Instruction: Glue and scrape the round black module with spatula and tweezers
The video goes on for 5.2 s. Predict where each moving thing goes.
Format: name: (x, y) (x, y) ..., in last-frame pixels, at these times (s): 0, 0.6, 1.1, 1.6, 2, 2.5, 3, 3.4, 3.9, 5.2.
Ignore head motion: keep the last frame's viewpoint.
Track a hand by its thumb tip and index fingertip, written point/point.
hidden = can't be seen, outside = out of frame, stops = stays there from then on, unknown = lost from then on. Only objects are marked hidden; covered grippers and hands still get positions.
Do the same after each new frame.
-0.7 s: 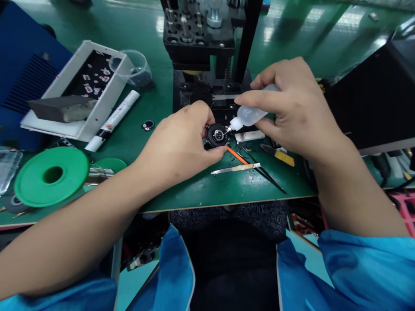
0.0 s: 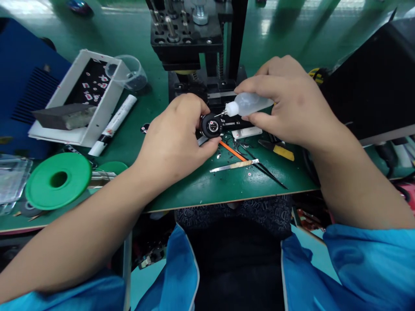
round black module: (212, 126) (214, 123) (215, 123) (218, 120) (213, 115) (211, 114) (206, 111) (210, 116) (210, 122) (211, 123)
translucent glue bottle: (251, 103) (254, 103) (254, 103) (276, 57) (293, 67) (292, 72) stops
flat metal spatula: (234, 166) (234, 166) (234, 166) (234, 166) (234, 166) (234, 166) (234, 166) (232, 165) (245, 124) (242, 119)
left hand: (209, 136)/(206, 121) (221, 138)/(208, 123) (221, 137)/(208, 123) (232, 135)/(215, 118) (233, 136)/(210, 107) (224, 139)/(208, 106) (229, 129)/(212, 97) (223, 132)/(219, 102) (221, 137)/(212, 110) (217, 133)/(220, 110)
right hand: (247, 109)/(230, 100) (259, 98)/(232, 96) (259, 94)/(234, 93) (261, 83)/(264, 64) (280, 86)/(298, 63) (237, 124)/(245, 116) (249, 161)/(259, 158) (241, 168)/(250, 166) (255, 130)/(246, 130) (239, 123)/(231, 126)

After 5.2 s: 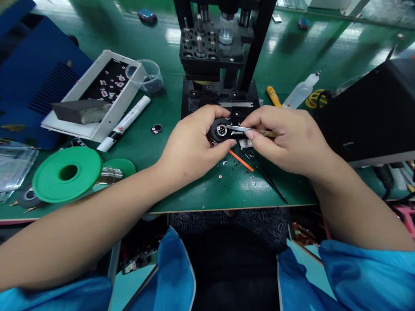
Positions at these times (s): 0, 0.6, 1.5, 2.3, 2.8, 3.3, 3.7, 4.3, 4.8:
right hand: (248, 133)/(239, 135) (247, 133)/(237, 138) (247, 128)/(245, 135) (247, 124)/(247, 131) (248, 131)/(238, 134) (248, 131)/(238, 136) (250, 132)/(239, 137) (243, 135)/(238, 142) (247, 130)/(240, 136)

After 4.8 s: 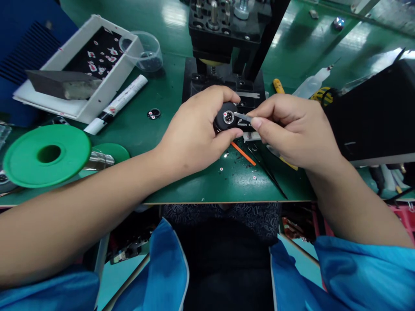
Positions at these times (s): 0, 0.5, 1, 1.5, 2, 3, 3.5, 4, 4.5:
round black module: (227, 117) (229, 115) (227, 113) (227, 113) (226, 114) (226, 113) (220, 105) (221, 106) (223, 108)
flat metal spatula: (255, 121) (258, 116) (257, 118) (256, 119) (255, 120) (258, 113) (253, 124) stops
black tweezers: (270, 175) (270, 175) (270, 175) (270, 175) (270, 175) (270, 175) (270, 175) (270, 175) (285, 151)
left hand: (230, 132)/(240, 105) (236, 131)/(242, 101) (233, 132)/(240, 103) (229, 131)/(239, 103) (229, 129)/(238, 102) (235, 132)/(238, 106) (252, 123)/(231, 93) (258, 122)/(232, 89) (257, 124)/(236, 95)
right hand: (253, 121)/(246, 127) (254, 115)/(252, 122) (254, 118)/(245, 124) (253, 119)/(243, 123) (253, 119)/(240, 124) (253, 111)/(247, 116) (258, 128)/(253, 129) (256, 159)/(266, 157) (272, 160)/(272, 159)

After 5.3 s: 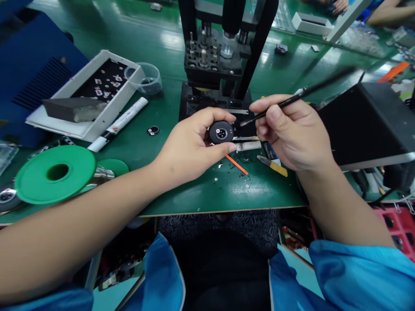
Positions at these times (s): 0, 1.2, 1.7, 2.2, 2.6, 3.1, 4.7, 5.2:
round black module: (221, 132) (222, 133) (224, 134) (222, 132) (220, 132) (219, 131) (227, 130) (233, 129)
black tweezers: (295, 98) (286, 133) (285, 136) (282, 129) (276, 151) (269, 149) hidden hidden
left hand: (238, 149)/(234, 125) (236, 147)/(233, 126) (229, 146)/(235, 129) (236, 146)/(232, 127) (242, 144)/(232, 127) (247, 139)/(229, 124) (240, 136)/(237, 125) (240, 134)/(240, 122)
right hand: (263, 109)/(248, 105) (242, 136)/(237, 135) (239, 137)/(237, 137) (239, 134)/(239, 133) (235, 145)/(229, 148) (232, 144)/(224, 144) unknown

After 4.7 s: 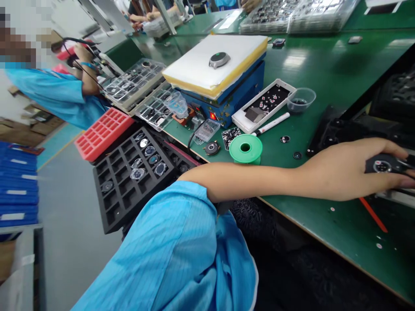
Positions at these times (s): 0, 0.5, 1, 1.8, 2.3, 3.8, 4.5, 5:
round black module: (383, 165) (385, 165) (377, 161) (367, 162) (369, 163) (371, 158) stops
left hand: (412, 180)/(403, 164) (400, 176)/(405, 162) (414, 184)/(414, 161) (388, 180)/(388, 156) (377, 176)/(391, 159) (404, 174)/(394, 156) (397, 175)/(394, 160) (409, 182)/(398, 160)

